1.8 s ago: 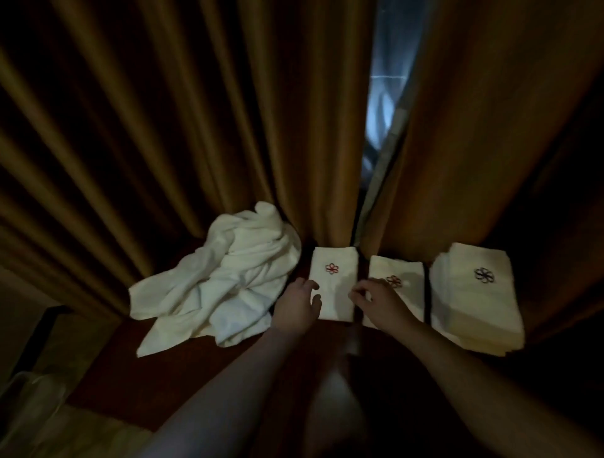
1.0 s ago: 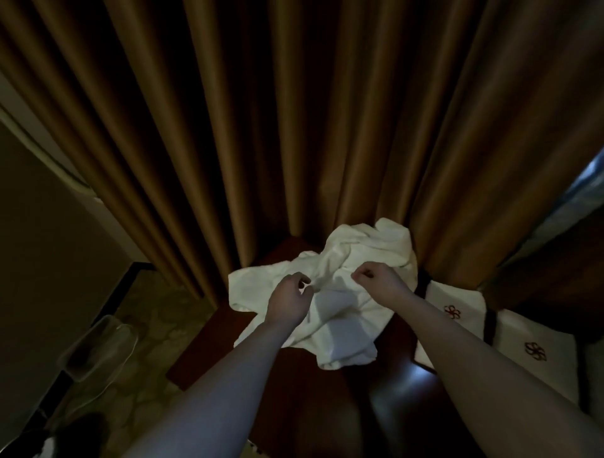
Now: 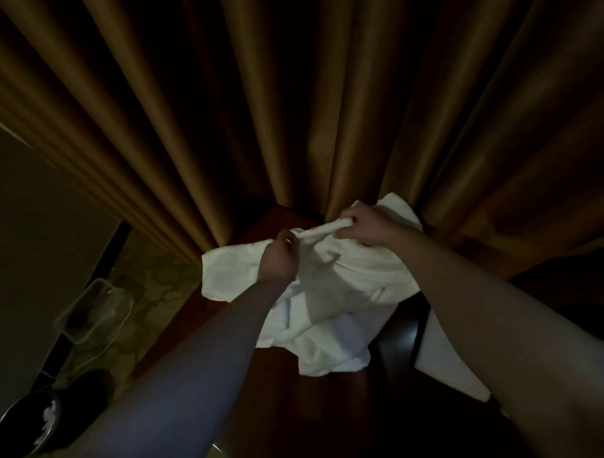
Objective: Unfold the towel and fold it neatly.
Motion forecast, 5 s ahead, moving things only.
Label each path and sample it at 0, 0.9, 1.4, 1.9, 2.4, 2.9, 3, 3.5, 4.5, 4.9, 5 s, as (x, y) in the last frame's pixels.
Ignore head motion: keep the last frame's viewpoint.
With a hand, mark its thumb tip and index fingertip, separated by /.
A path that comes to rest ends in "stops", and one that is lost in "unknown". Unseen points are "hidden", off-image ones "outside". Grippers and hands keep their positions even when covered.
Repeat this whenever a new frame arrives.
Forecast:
white towel with red flower emblem: (344, 263) (353, 312) (496, 447) outside outside outside outside outside outside outside outside
left hand: (295, 238)/(295, 241) (284, 312)/(282, 324) outside outside outside outside outside outside outside outside outside
right hand: (334, 230)/(343, 231) (422, 383)/(421, 403) outside outside unknown

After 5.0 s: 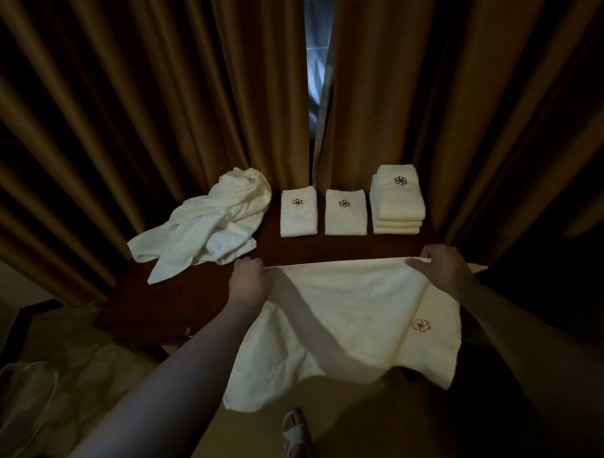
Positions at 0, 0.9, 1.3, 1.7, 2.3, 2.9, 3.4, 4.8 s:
white towel with red flower emblem: (343, 321) (340, 271) (345, 272) (342, 276) (349, 272) (341, 267) (333, 263) (333, 269)
left hand: (261, 268)/(257, 273) (282, 229)/(281, 234) (296, 232)/(294, 225) (342, 269)/(338, 252) (307, 263)/(304, 257) (255, 252)/(252, 258) (254, 243)/(253, 242) (274, 329)/(277, 304)
right hand: (407, 258)/(423, 269) (385, 227)/(392, 229) (391, 241)/(390, 235) (390, 264)/(395, 252) (344, 277)/(346, 264) (293, 274)/(297, 266) (290, 267)/(294, 260) (296, 308)/(304, 293)

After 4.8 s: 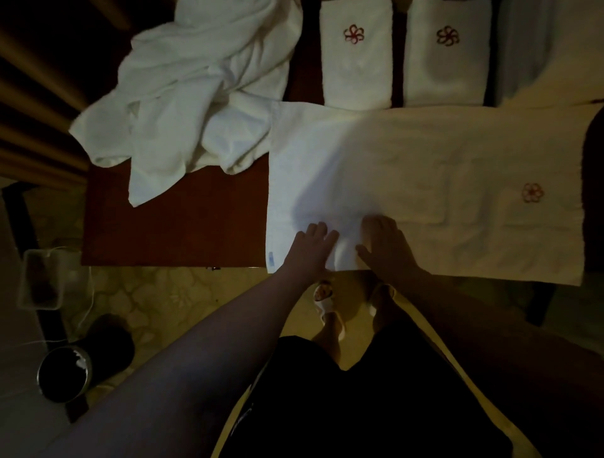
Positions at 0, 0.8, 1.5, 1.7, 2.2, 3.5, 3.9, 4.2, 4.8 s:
white towel with red flower emblem: (425, 192) (428, 191) (429, 192) (428, 191) (430, 186) (433, 167) (435, 164) (438, 164) (440, 165)
left hand: (329, 276)/(329, 238) (324, 238)/(321, 233) (325, 211)/(315, 215) (329, 214)/(321, 214) (357, 225)/(348, 226) (393, 173)/(374, 168) (485, 182)/(471, 172) (485, 174)/(480, 168) (498, 171)/(484, 171)
right hand: (360, 249)/(369, 223) (379, 261)/(377, 253) (393, 251)/(398, 243) (434, 256)/(436, 250) (473, 250)/(468, 242) (485, 180)/(497, 169) (542, 195)/(558, 181) (561, 183)/(566, 177) (583, 209)/(577, 211)

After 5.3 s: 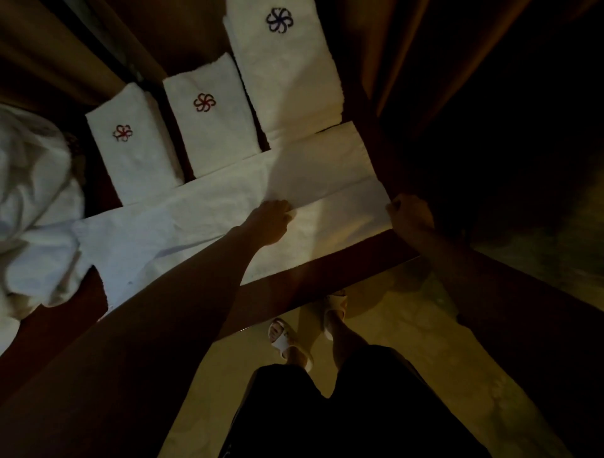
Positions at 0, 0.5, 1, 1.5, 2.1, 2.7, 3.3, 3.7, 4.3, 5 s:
white towel with red flower emblem: (241, 222) (239, 223) (236, 225) (217, 234) (197, 239) (201, 241) (216, 234) (236, 231) (220, 244) (231, 277)
left hand: (285, 213)/(283, 211) (277, 218)/(266, 217) (192, 261)/(181, 254) (109, 298)/(104, 290) (104, 307)/(107, 309) (123, 313)/(121, 296) (101, 256)/(105, 243) (128, 243)/(119, 223) (113, 262)/(110, 261) (140, 335)/(138, 320)
right hand: (390, 202)/(398, 201) (349, 212)/(356, 197) (249, 232)/(258, 221) (149, 279)/(158, 262) (150, 267)/(160, 264) (152, 296)/(157, 281) (166, 222)/(167, 195) (184, 226)/(184, 193) (191, 233)/(190, 218) (229, 287)/(222, 272)

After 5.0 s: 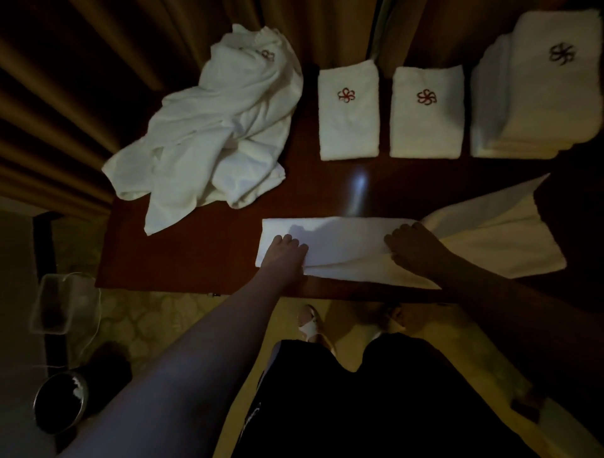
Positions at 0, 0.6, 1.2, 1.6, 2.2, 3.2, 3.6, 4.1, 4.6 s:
white towel with red flower emblem: (411, 247) (414, 249) (413, 219) (414, 220) (423, 215) (423, 227) (430, 227) (433, 225) (435, 229)
left hand: (303, 262)/(302, 249) (393, 265)/(389, 235) (389, 228)/(389, 199) (431, 222)/(434, 205) (440, 200)/(434, 196) (430, 241)/(430, 231) (438, 244)/(432, 233) (447, 251)/(445, 235) (446, 252)/(443, 242)
right hand: (398, 256)/(394, 241) (439, 269)/(453, 251) (464, 234)/(468, 222) (494, 220)/(501, 200) (518, 213)/(518, 202) (517, 257)/(526, 248) (500, 255)/(524, 248) (532, 261)/(539, 249) (524, 260)/(534, 254)

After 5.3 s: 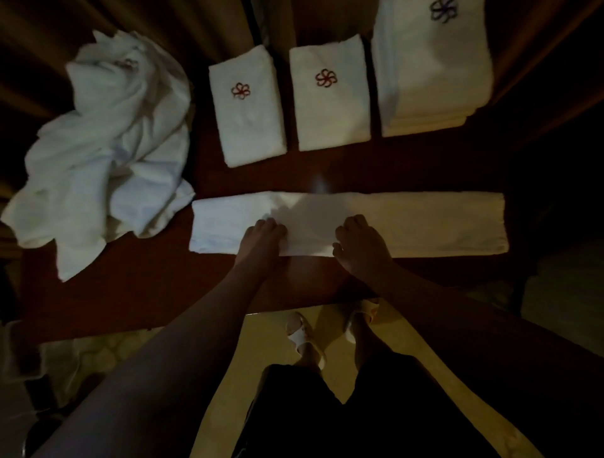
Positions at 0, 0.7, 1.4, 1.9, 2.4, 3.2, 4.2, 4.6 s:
white towel with red flower emblem: (347, 224) (338, 226) (329, 229) (322, 235) (325, 236) (304, 238) (350, 235) (358, 229)
left hand: (275, 244)/(280, 232) (191, 233)/(190, 236) (208, 250)/(198, 260) (187, 254)/(183, 258) (196, 251)/(193, 253) (169, 240)/(168, 242) (253, 233)/(253, 241) (264, 225)/(248, 225)
right hand: (340, 253)/(347, 245) (295, 251)/(287, 236) (291, 252)/(284, 239) (264, 261)/(276, 261) (267, 252)/(273, 232) (243, 236)/(240, 232) (320, 225)/(329, 222) (337, 230)/(348, 223)

